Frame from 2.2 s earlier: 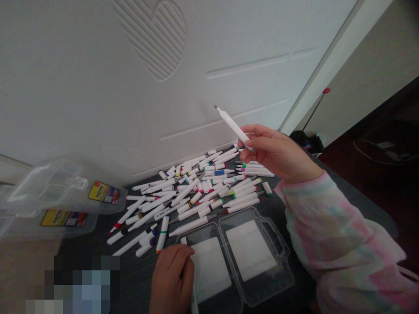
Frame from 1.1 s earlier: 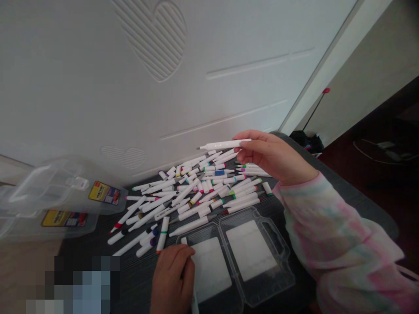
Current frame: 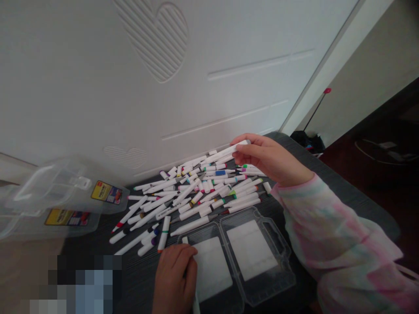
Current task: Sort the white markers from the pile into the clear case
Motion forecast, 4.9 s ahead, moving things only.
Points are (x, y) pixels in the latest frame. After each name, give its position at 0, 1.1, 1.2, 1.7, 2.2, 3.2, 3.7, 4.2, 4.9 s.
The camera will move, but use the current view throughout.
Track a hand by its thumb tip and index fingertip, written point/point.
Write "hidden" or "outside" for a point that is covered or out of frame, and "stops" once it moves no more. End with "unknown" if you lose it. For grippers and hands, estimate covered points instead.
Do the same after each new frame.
right hand: (237, 148)/(232, 146) (236, 148)/(233, 147) (236, 149)/(232, 148) (234, 150)/(230, 152) (232, 151)/(228, 153) stops

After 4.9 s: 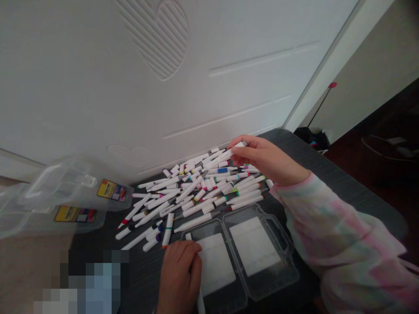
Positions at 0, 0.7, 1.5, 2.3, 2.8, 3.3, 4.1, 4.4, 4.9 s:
white marker with gray tip: (223, 156) (230, 201) (248, 224) (250, 220) (266, 122) (259, 145) (258, 146) (255, 147) (265, 133)
left hand: (195, 254)/(202, 253) (195, 252)/(203, 252) (194, 253)/(202, 252) (193, 253)/(201, 250) (191, 253)/(199, 250) (188, 252)/(195, 249) (170, 249)/(173, 245) (169, 249)/(172, 246) (152, 236)/(152, 229)
right hand: (233, 150)/(229, 152) (259, 191)/(236, 185) (302, 225)/(247, 204) (298, 208)/(253, 195) (295, 106)/(275, 112) (276, 115)/(275, 128) (271, 124)/(267, 138) (267, 128)/(265, 142) (277, 123)/(286, 127)

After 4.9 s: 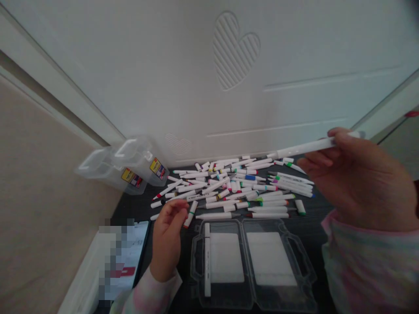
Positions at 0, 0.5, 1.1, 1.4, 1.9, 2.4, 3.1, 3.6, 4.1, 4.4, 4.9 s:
white marker with gray tip: (314, 146) (297, 146) (257, 178) (253, 184) (298, 165) (290, 163) (277, 187) stops
white cap with black end: (230, 208) (230, 208) (230, 208) (230, 208) (230, 208) (230, 208) hidden hidden (236, 202) (233, 206) (229, 211)
left hand: (185, 209)/(185, 204) (243, 182)/(250, 184) (235, 166)/(247, 179) (254, 182)/(256, 181) (179, 156)/(185, 150) (186, 176)/(187, 176) (228, 201)/(228, 206) (229, 204)/(231, 211) (231, 206)/(236, 203) (229, 206)/(232, 205) (223, 192)/(225, 192)
right hand: (329, 139)/(339, 143) (309, 151)/(319, 148) (263, 195)/(266, 185) (254, 193)/(248, 183) (271, 175)/(277, 188) (266, 173)/(279, 189) (262, 193)/(271, 205) stops

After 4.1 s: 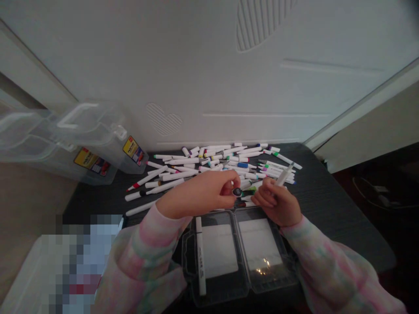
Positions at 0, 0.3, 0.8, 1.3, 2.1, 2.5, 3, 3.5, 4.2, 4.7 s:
white cap with black end: (237, 192) (231, 196) (225, 201) stops
left hand: (233, 197)/(236, 194) (226, 196)/(228, 195) (218, 181)/(218, 180) (215, 179)/(215, 183) (220, 181)/(218, 182) (219, 183)/(216, 184) (227, 187)/(226, 199) (209, 184)/(230, 204) (213, 154)/(212, 161) (226, 173)/(230, 174)

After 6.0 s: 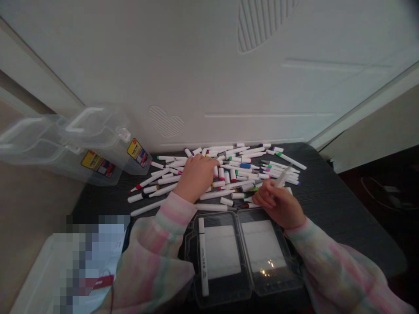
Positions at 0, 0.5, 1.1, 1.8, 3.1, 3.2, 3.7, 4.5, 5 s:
left hand: (210, 169)/(218, 168) (212, 171)/(218, 173) (208, 169)/(206, 171) (208, 171)/(209, 172) (215, 174)/(213, 172) (215, 174)/(214, 173) (213, 152)/(213, 156) (217, 153)/(215, 152) (210, 154)/(211, 152)

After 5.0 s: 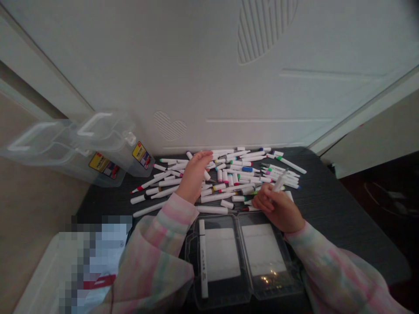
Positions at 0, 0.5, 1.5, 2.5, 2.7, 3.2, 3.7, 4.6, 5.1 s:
left hand: (211, 158)/(213, 155) (226, 170)/(227, 175) (228, 182)/(229, 183) (247, 193)/(241, 190) (247, 197)/(242, 189) (245, 194)/(237, 190) (245, 193)/(237, 190) (233, 187)/(238, 185) (229, 184)/(237, 186)

